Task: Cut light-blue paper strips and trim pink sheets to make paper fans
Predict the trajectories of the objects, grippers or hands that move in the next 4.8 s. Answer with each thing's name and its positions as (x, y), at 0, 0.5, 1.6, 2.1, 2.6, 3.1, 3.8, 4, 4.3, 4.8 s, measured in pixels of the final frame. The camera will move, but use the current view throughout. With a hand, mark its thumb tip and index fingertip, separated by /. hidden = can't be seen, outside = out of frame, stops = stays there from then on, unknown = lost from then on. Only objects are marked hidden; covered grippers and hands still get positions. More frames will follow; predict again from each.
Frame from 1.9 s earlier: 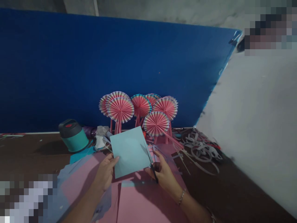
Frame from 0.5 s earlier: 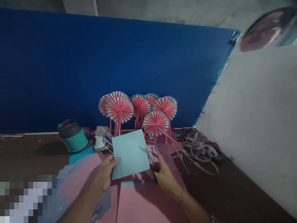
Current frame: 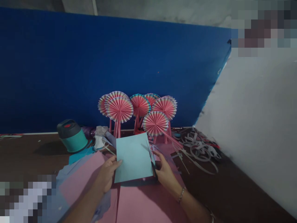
light-blue paper sheet: (134, 158) (135, 159) (135, 160) (138, 164) (138, 164) (138, 164) (116, 154) (113, 156) (113, 161) (113, 161)
black-handled scissors: (152, 160) (152, 160) (153, 157) (155, 156) (155, 156) (155, 156) (155, 157) (152, 160) (143, 177) (153, 159)
left hand: (126, 161)/(124, 156) (126, 161)/(126, 156) (127, 162)/(127, 156) (129, 164)/(129, 160) (130, 165)/(130, 160) (130, 165)/(129, 161) (106, 155)/(104, 150) (122, 162)/(126, 154) (133, 173)/(138, 175) (122, 158)/(121, 160)
right hand: (147, 166)/(151, 152) (147, 164)/(152, 153) (148, 165)/(152, 153) (150, 162)/(154, 152) (150, 162)/(154, 152) (152, 162)/(155, 152) (149, 160)/(151, 159) (149, 165)/(147, 164) (144, 186)/(141, 176) (156, 164)/(154, 163)

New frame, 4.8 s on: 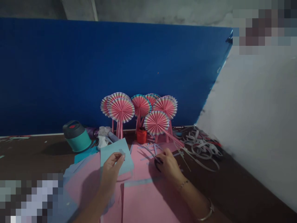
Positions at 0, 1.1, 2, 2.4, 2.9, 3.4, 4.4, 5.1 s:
black-handled scissors: (155, 157) (156, 149) stops
thin light-blue paper strip: hidden (155, 159) (157, 177) (157, 177) (170, 163) (182, 173) (153, 176) (154, 175)
left hand: (125, 156)/(124, 158) (156, 211)/(161, 197) (146, 195)/(153, 196) (145, 195)/(153, 195) (146, 194)/(152, 194) (147, 190)/(152, 190) (143, 176)/(145, 181) (144, 180)/(149, 180)
right hand: (158, 162)/(156, 161) (161, 160)/(165, 163) (162, 175)/(167, 177) (162, 175)/(167, 177) (168, 158)/(168, 156) (175, 153)/(174, 159) (161, 170)/(159, 173) (158, 172)/(163, 177)

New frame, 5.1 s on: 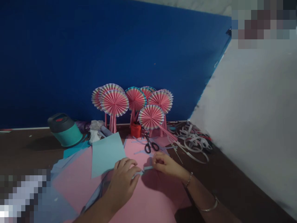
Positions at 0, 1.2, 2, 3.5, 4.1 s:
left hand: (137, 173)/(141, 173) (139, 184)/(146, 183) (139, 183)/(146, 183) (140, 185)/(148, 176) (140, 184)/(147, 176)
right hand: (151, 166)/(155, 170) (156, 169)/(159, 170) stops

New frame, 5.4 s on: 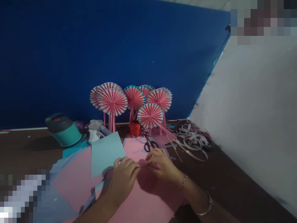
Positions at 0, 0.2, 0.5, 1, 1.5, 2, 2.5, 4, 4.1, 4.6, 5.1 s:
pink sheet with light-blue border: (140, 196) (140, 194) (140, 194) (141, 193) (141, 195) (142, 190) (143, 175) (144, 185) stops
thin light-blue paper strip: (144, 165) (147, 163) (146, 162) (160, 150) (168, 147) stops
white tape roll: hidden hidden hidden hidden hidden hidden hidden hidden hidden (191, 130) (179, 131)
left hand: (137, 167)/(140, 170) (135, 165)/(138, 170) (135, 164)/(138, 169) (133, 165)/(135, 169) (136, 168)/(140, 172) (127, 161)/(132, 161) (117, 155)/(122, 149) (118, 163)/(121, 151) (118, 162)/(121, 151) (128, 167)/(134, 165) (135, 180)/(141, 179)
right hand: (147, 165)/(145, 167) (149, 162)/(148, 165) (150, 162)/(149, 165) (157, 150)/(153, 151) (145, 167)/(142, 168) (154, 157)/(152, 163) (154, 148)/(154, 146) (165, 147)/(161, 148) (172, 145)/(168, 144) (188, 135)/(187, 135) (175, 137)/(173, 135)

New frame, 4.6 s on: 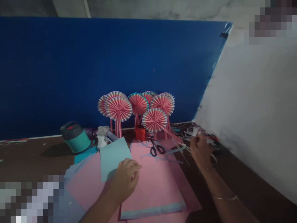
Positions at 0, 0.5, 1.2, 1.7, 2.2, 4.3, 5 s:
white tape roll: (196, 133) (184, 134) (151, 157) (153, 151) (164, 153) hidden (212, 159)
strip of white tape: hidden hidden hidden (139, 155) (143, 162) hidden (137, 156)
left hand: (136, 171)/(142, 169) (144, 184)/(149, 184) (141, 171)/(145, 163) (131, 160)/(132, 163) (124, 162)/(125, 165) (109, 150)/(111, 151) (116, 151)/(116, 152)
right hand: (193, 138)/(193, 138) (180, 140)/(178, 139) (149, 168)/(150, 170) (156, 160)/(151, 162) (168, 158)/(164, 161) (197, 141)/(196, 135) (164, 164)/(157, 158)

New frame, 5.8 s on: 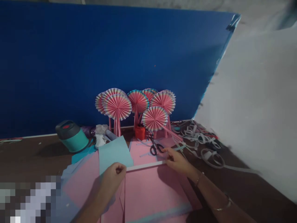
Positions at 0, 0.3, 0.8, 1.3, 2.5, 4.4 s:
pink sheet with light-blue border: (155, 193) (155, 193) (155, 193) (155, 193) (155, 193) (148, 199)
right hand: (167, 162)/(161, 152) (167, 163)/(161, 154) (168, 164)/(160, 155) (168, 164)/(161, 155) (168, 165)/(161, 155) (155, 170)/(155, 169)

